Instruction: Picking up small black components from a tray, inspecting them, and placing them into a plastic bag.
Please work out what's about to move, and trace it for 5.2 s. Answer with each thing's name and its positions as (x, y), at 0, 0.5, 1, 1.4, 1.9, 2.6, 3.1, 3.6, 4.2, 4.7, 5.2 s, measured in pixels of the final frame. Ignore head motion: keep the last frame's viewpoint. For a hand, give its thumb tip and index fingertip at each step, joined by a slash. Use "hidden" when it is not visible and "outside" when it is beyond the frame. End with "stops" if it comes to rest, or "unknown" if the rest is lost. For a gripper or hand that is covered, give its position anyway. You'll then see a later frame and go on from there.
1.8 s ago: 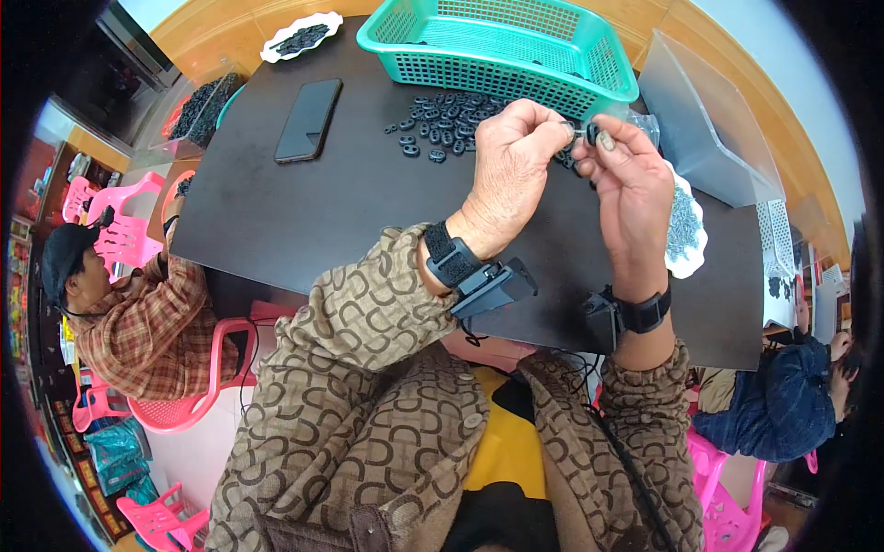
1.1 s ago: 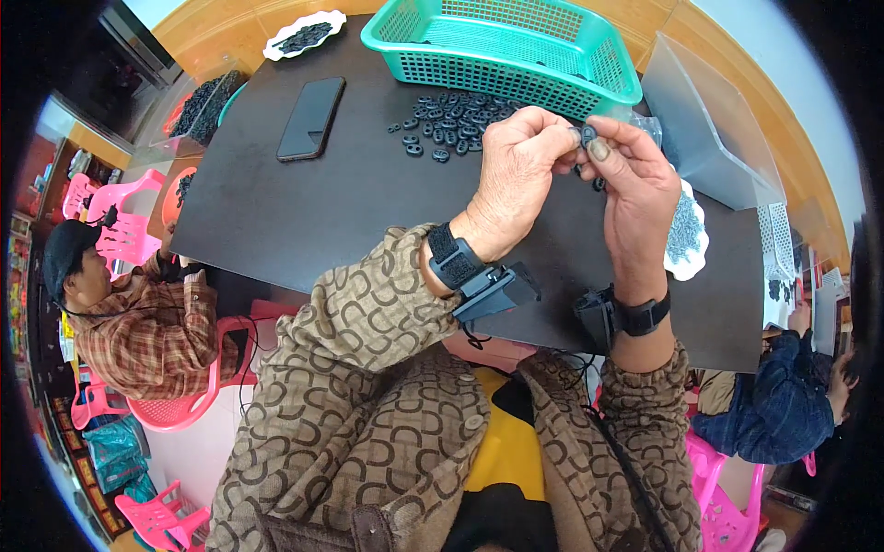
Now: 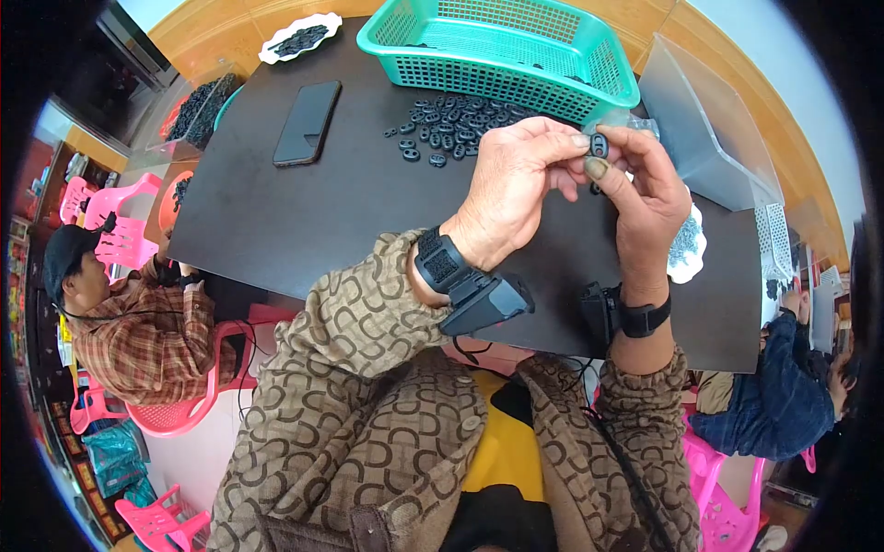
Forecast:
small black plunger with spring: hidden hidden hidden hidden hidden hidden (592, 140) (578, 136) (573, 127) (589, 140) (587, 144)
left hand: (572, 146)/(576, 156) (569, 150)/(574, 160) (567, 146)/(573, 156) (571, 145)/(576, 157) (571, 142)/(575, 154) (567, 143)/(573, 154) (578, 154)/(587, 147) (567, 149)/(574, 145) (559, 136)/(564, 133) (574, 154)/(580, 143) (575, 155)/(583, 149)
right hand: (587, 177)/(598, 144) (586, 177)/(599, 147) (582, 180)/(598, 148) (594, 177)/(603, 142) (591, 177)/(601, 143) (589, 182)/(599, 146) (604, 175)/(614, 146) (614, 162)/(603, 149) (597, 161)/(590, 155) stops

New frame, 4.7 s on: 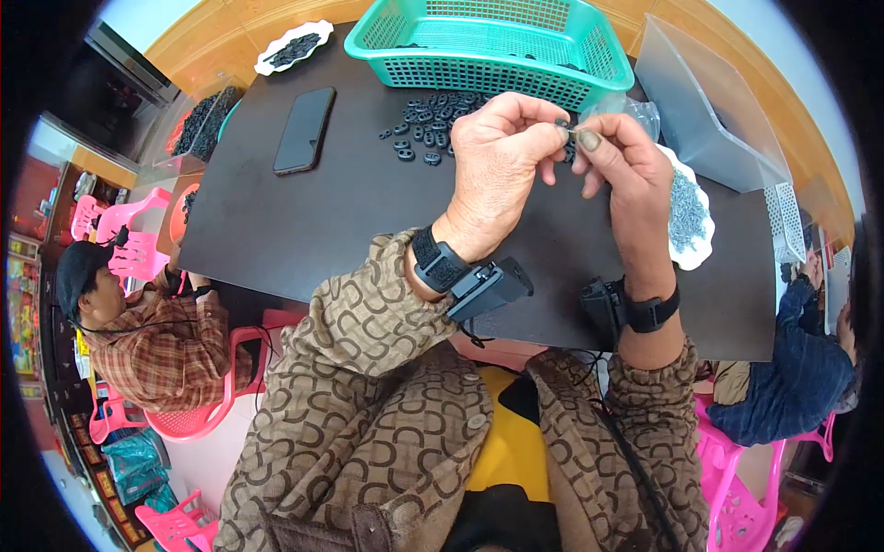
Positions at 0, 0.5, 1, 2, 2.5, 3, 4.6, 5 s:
black oval cord-lock body: (571, 134) (574, 133) (576, 132) (564, 129) (573, 133) (559, 130) (592, 129) (583, 129)
small black plunger with spring: (564, 126) (561, 130) (552, 130) (537, 123) (541, 129) (541, 129) hidden hidden
left hand: (549, 142)/(556, 130) (549, 143)/(557, 136) (539, 139)/(542, 134) (527, 138)/(530, 131) (522, 135)/(528, 133) (530, 143)/(531, 136) (563, 138)/(566, 131) (552, 137)/(556, 131)
right hand: (586, 147)/(571, 143) (582, 149)/(570, 148) (586, 148)/(567, 125) (575, 145)/(553, 124) (580, 149)/(568, 131) (572, 148)/(561, 126) (583, 166)/(584, 124) (591, 153)/(578, 123)

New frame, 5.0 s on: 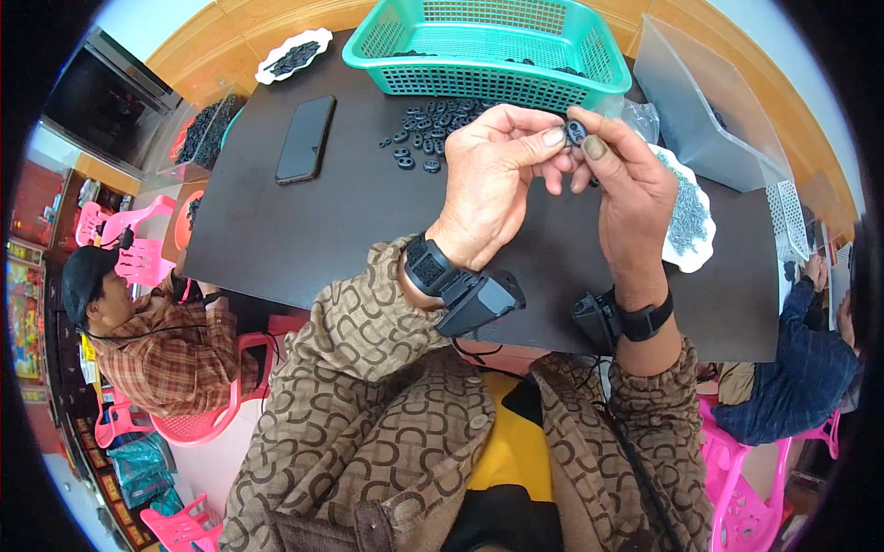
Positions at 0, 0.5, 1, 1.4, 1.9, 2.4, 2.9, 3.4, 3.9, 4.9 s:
black oval cord-lock body: (575, 132) (603, 136) (615, 135) (618, 152) hidden hidden hidden hidden hidden hidden
small black plunger: hidden hidden hidden hidden hidden hidden hidden hidden (606, 167) (581, 156)
tiny metal spring: hidden hidden hidden hidden hidden hidden hidden (711, 249) (659, 181) (609, 161)
left hand: (545, 142)/(549, 135) (580, 148)/(586, 134) (608, 151)/(618, 135) (559, 122)/(592, 135) (480, 213)/(467, 193) (492, 207)/(484, 192) (559, 205)/(561, 188) (563, 191)/(562, 187) (601, 180)/(599, 171) (574, 172)/(571, 157)
right hand: (583, 156)/(570, 127) (615, 152)/(594, 151) (624, 147)/(612, 164) (629, 168)/(609, 178) (694, 204)/(695, 196) (671, 219)/(669, 210) (681, 234)/(677, 227) (710, 264)/(706, 259) (661, 197)/(650, 179) (591, 170)/(580, 163)

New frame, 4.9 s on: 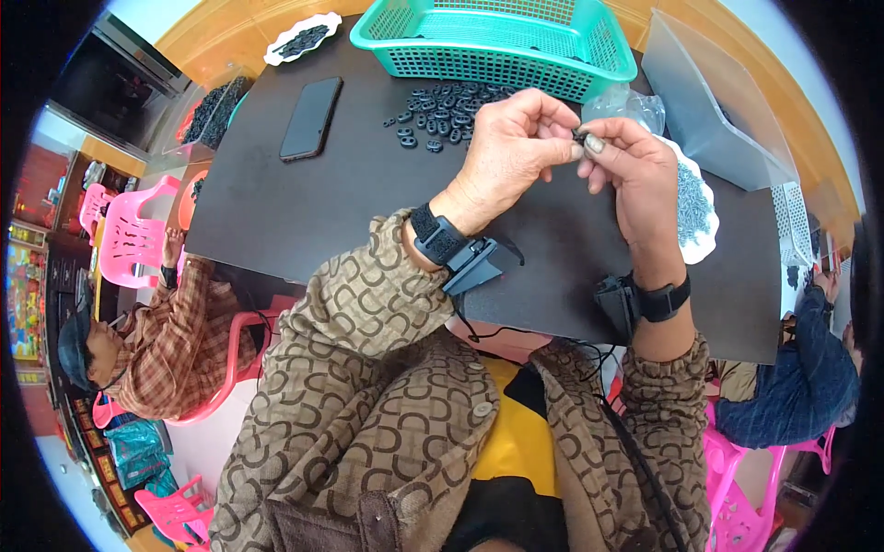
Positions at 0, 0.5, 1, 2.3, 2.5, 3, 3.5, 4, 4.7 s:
small black plunger: (579, 137) (562, 128) (572, 146) (565, 141) (561, 137) (561, 139) (545, 137) (542, 130) (541, 130)
tiny metal spring: (608, 143) (583, 135) (581, 146) (573, 143) (571, 142) (568, 139) (557, 139) (555, 134) (550, 133)
left hand: (570, 152)/(568, 137) (548, 134)/(545, 132) (561, 156)/(565, 153) (548, 149)/(552, 141) (544, 143)/(549, 137) (542, 147)/(555, 139) (536, 150)/(543, 136) (530, 145)/(529, 125) (533, 146)/(534, 130)
right hand: (589, 152)/(577, 144) (599, 149)/(584, 138) (588, 156)/(585, 129) (580, 152)/(573, 141) (573, 154)/(566, 143) (574, 152)/(568, 140) (565, 151)/(558, 141) stops

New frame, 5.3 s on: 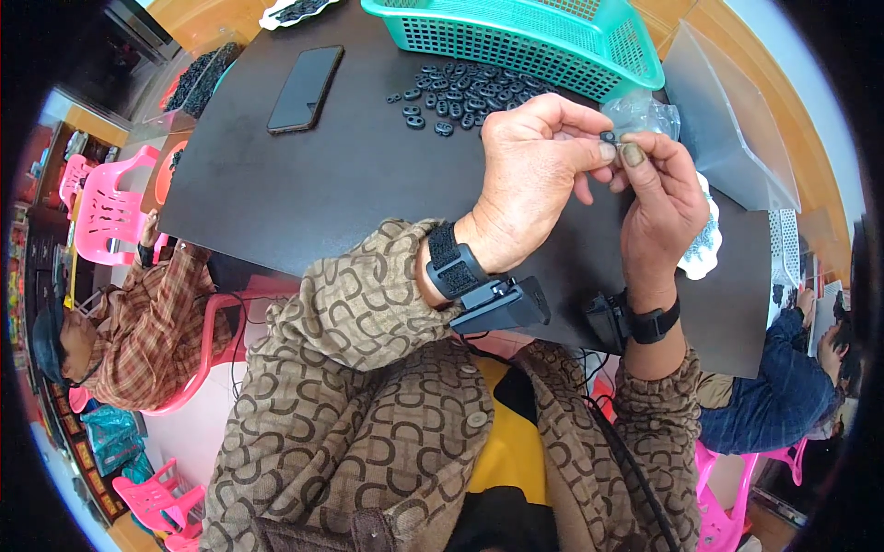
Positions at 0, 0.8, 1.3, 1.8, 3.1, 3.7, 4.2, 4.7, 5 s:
small black plunger: (608, 137) (599, 142) (629, 148) (630, 141) hidden hidden (418, 56) (482, 88) (504, 110)
left hand: (602, 156)/(604, 137) (593, 160)/(594, 143) (614, 159)/(615, 151) (615, 161)/(617, 137) (604, 163)/(604, 171) (406, 74)/(420, 81) (402, 74)/(413, 83) (465, 101)/(475, 111) (491, 124)/(494, 135)
right hand: (624, 162)/(622, 149) (612, 165)/(608, 151) (633, 172)/(629, 166) (639, 168)/(634, 160) (618, 170)/(613, 168) (532, 191)/(533, 182) (511, 179)/(509, 169) (536, 186)/(539, 177) (540, 196)/(545, 182)

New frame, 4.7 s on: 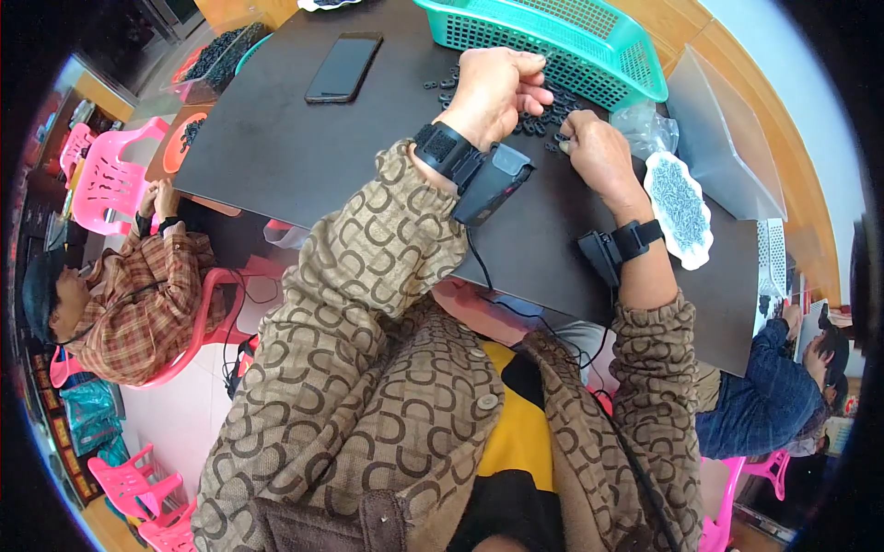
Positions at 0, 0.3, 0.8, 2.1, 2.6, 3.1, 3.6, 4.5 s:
small black plunger: (546, 59) (558, 80) (561, 80) (626, 83) (622, 80) (630, 76) (632, 74) hidden
black oval cord-lock body: hidden hidden hidden (636, 88) (631, 84) (639, 80) (642, 79) (662, 87)
left hand: (532, 67)/(537, 77) (547, 90)/(548, 99) (547, 91)/(550, 100) (614, 86)/(610, 95) (613, 85)/(610, 92) (615, 78)/(618, 90) (615, 74)/(618, 87) (642, 82)/(644, 93)
right hand: (569, 155)/(571, 148) (573, 163)/(577, 152) (575, 152)/(563, 143) (638, 101)/(625, 82) (635, 99)/(624, 78) (633, 101)/(630, 75) (634, 102)/(634, 75) (651, 110)/(654, 83)

